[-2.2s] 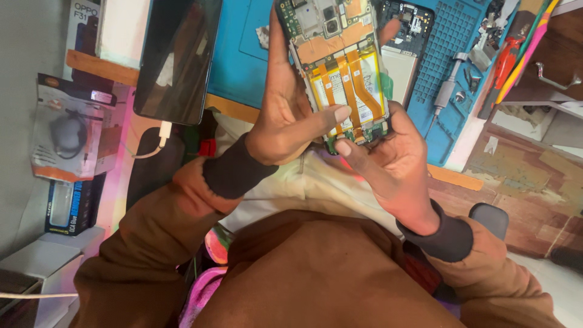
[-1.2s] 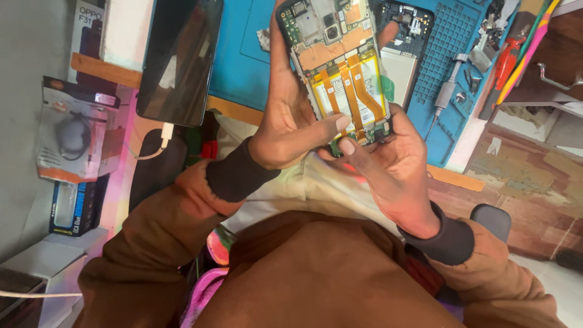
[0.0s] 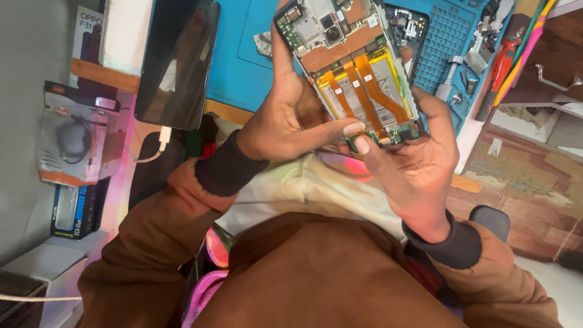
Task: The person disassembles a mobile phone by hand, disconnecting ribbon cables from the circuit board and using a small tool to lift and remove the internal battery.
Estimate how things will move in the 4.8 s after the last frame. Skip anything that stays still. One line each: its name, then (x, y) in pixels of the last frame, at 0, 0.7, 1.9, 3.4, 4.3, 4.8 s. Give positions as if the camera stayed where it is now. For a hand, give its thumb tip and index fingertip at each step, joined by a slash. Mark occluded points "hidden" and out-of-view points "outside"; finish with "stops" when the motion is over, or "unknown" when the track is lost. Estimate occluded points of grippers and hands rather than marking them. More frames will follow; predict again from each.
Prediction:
opened smartphone with exposed circuit board: (347, 67) (346, 70) (351, 68) (365, 117) (363, 118) (362, 120)
yellow-edged phone battery: (362, 93) (364, 96) (364, 92) (368, 145) stops
left hand: (355, 121)/(289, 2) (360, 129)/(321, 8) (316, 72)/outside (358, 124)/(365, 60) (361, 124)/(366, 69) (361, 129)/(367, 74)
right hand: (363, 143)/(397, 93) (370, 142)/(406, 96) (367, 137)/(405, 83) (392, 125)/(393, 87) (389, 125)/(389, 84) (393, 125)/(389, 89)

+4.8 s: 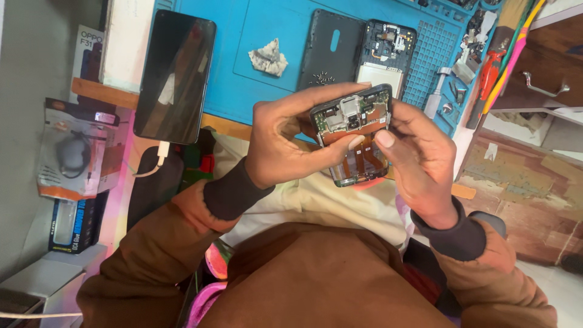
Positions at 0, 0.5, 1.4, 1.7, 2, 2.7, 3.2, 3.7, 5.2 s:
opened smartphone with exposed circuit board: (353, 133) (354, 133) (360, 145) (354, 136) (369, 149) (373, 194) (358, 172) (346, 174) (325, 156)
yellow-edged phone battery: (358, 159) (359, 160) (366, 169) (362, 164) (378, 180) (389, 206) hidden hidden hidden
left hand: (351, 142)/(355, 91) (352, 143)/(355, 93) (360, 157)/(365, 104) (358, 144)/(352, 91) (348, 165)/(351, 77) (350, 193)/(351, 173) (341, 160)/(343, 149) (322, 147)/(331, 150) (347, 156)/(348, 133)
right hand: (383, 137)/(378, 103) (382, 139)/(378, 106) (393, 148)/(391, 114) (386, 135)/(381, 96) (393, 133)/(375, 101) (366, 161)/(347, 167) (373, 187)/(320, 174) (371, 215)/(331, 161) (359, 180)/(357, 175)

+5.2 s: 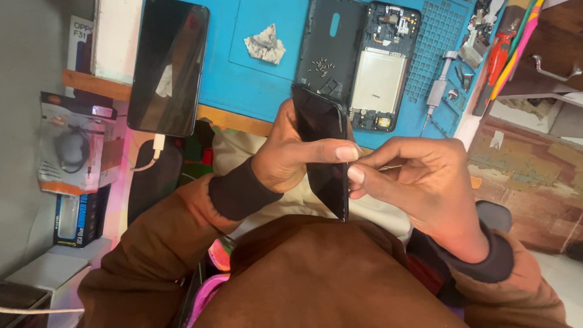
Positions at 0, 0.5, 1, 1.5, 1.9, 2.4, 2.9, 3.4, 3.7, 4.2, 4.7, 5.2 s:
opened smartphone with exposed circuit board: (324, 150) (325, 150) (324, 150) (325, 150) (325, 149) (325, 149) (325, 149) (326, 151) (335, 150) (356, 132) (346, 131) (347, 131)
left hand: (347, 151)/(348, 127) (349, 152)/(351, 126) (351, 150)/(347, 130) (351, 151)/(347, 138) (354, 150)/(346, 134) (353, 148)/(346, 135) (355, 148)/(351, 133) (353, 147)/(349, 133) (367, 142)/(360, 122) (381, 103)/(380, 97) (365, 106)/(361, 96) (368, 108)/(365, 92)
right hand: (360, 176)/(358, 170) (360, 173)/(360, 168) (362, 170)/(358, 165) (363, 168)/(360, 164) (361, 169)/(361, 164) (360, 168)/(361, 164) (360, 169)/(360, 165) (360, 171)/(361, 168) (368, 166)/(368, 168) (392, 138)/(390, 146) (381, 138)/(380, 144) (380, 136)/(382, 143)

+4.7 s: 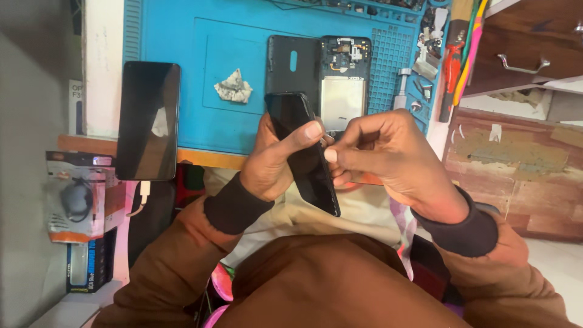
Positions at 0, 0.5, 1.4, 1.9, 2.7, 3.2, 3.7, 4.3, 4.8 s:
opened smartphone with exposed circuit board: (304, 153) (306, 153) (311, 155) (308, 154) (307, 151) (313, 130) (319, 114) (321, 112) (335, 98)
left hand: (314, 129)/(313, 119) (318, 129)/(317, 115) (323, 128)/(321, 118) (323, 127)/(321, 117) (320, 122)/(321, 110) (259, 88)/(297, 77) (270, 90)/(318, 83) (281, 96)/(322, 86) (269, 94)/(302, 66)
right hand: (335, 154)/(337, 160) (334, 152)/(339, 158) (339, 153)/(343, 161) (339, 153)/(342, 159) (339, 149)/(341, 155) (341, 151)/(336, 125) (351, 137)/(350, 108) (350, 139)/(355, 113) (363, 131)/(365, 98)

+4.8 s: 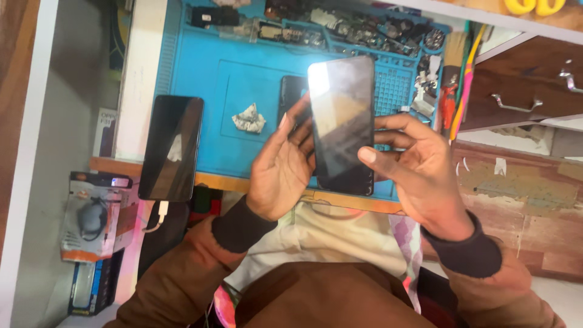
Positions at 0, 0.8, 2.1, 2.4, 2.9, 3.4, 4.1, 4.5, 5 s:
opened smartphone with exposed circuit board: (343, 126) (351, 122) (335, 151) (335, 154) (335, 158) (337, 153) (326, 146) (328, 148) (323, 152)
left hand: (282, 120)/(314, 96) (316, 138)/(338, 109) (345, 175)/(362, 137) (349, 177)/(365, 142) (347, 179)/(368, 155) (323, 158)/(350, 148) (299, 135)/(293, 130) (302, 139)/(302, 131) (306, 139)/(300, 134)
right hand: (367, 156)/(370, 126) (376, 153)/(374, 123) (356, 149)/(365, 136) (358, 152)/(365, 137) (356, 155)/(366, 144) (375, 144)/(381, 108) (339, 182)/(329, 157) (339, 188)/(329, 158) (334, 192)/(327, 178)

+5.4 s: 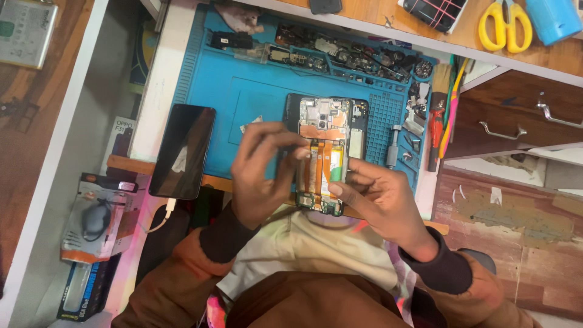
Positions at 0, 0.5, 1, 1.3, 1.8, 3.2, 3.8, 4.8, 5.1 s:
opened smartphone with exposed circuit board: (322, 155) (319, 158) (317, 158) (317, 160) (318, 156) (315, 164) (304, 161) (308, 176) (304, 173)
yellow-edged phone battery: (322, 169) (321, 172) (318, 172) (319, 174) (318, 171) (318, 177) (309, 176) (309, 192) (309, 193)
left hand: (303, 150)/(298, 140) (308, 151)/(305, 141) (300, 146)/(303, 140) (312, 151)/(311, 144) (304, 150)/(308, 140) (302, 159)/(307, 149) (256, 137)/(305, 106) (273, 159)/(313, 122) (264, 143)/(313, 116)
right hand: (332, 188)/(325, 172) (327, 194)/(322, 175) (330, 191)/(322, 164) (327, 193)/(320, 174) (331, 186)/(321, 164) (324, 195)/(320, 174) (326, 203)/(335, 153) (340, 188)/(338, 179) (353, 186)/(344, 180)

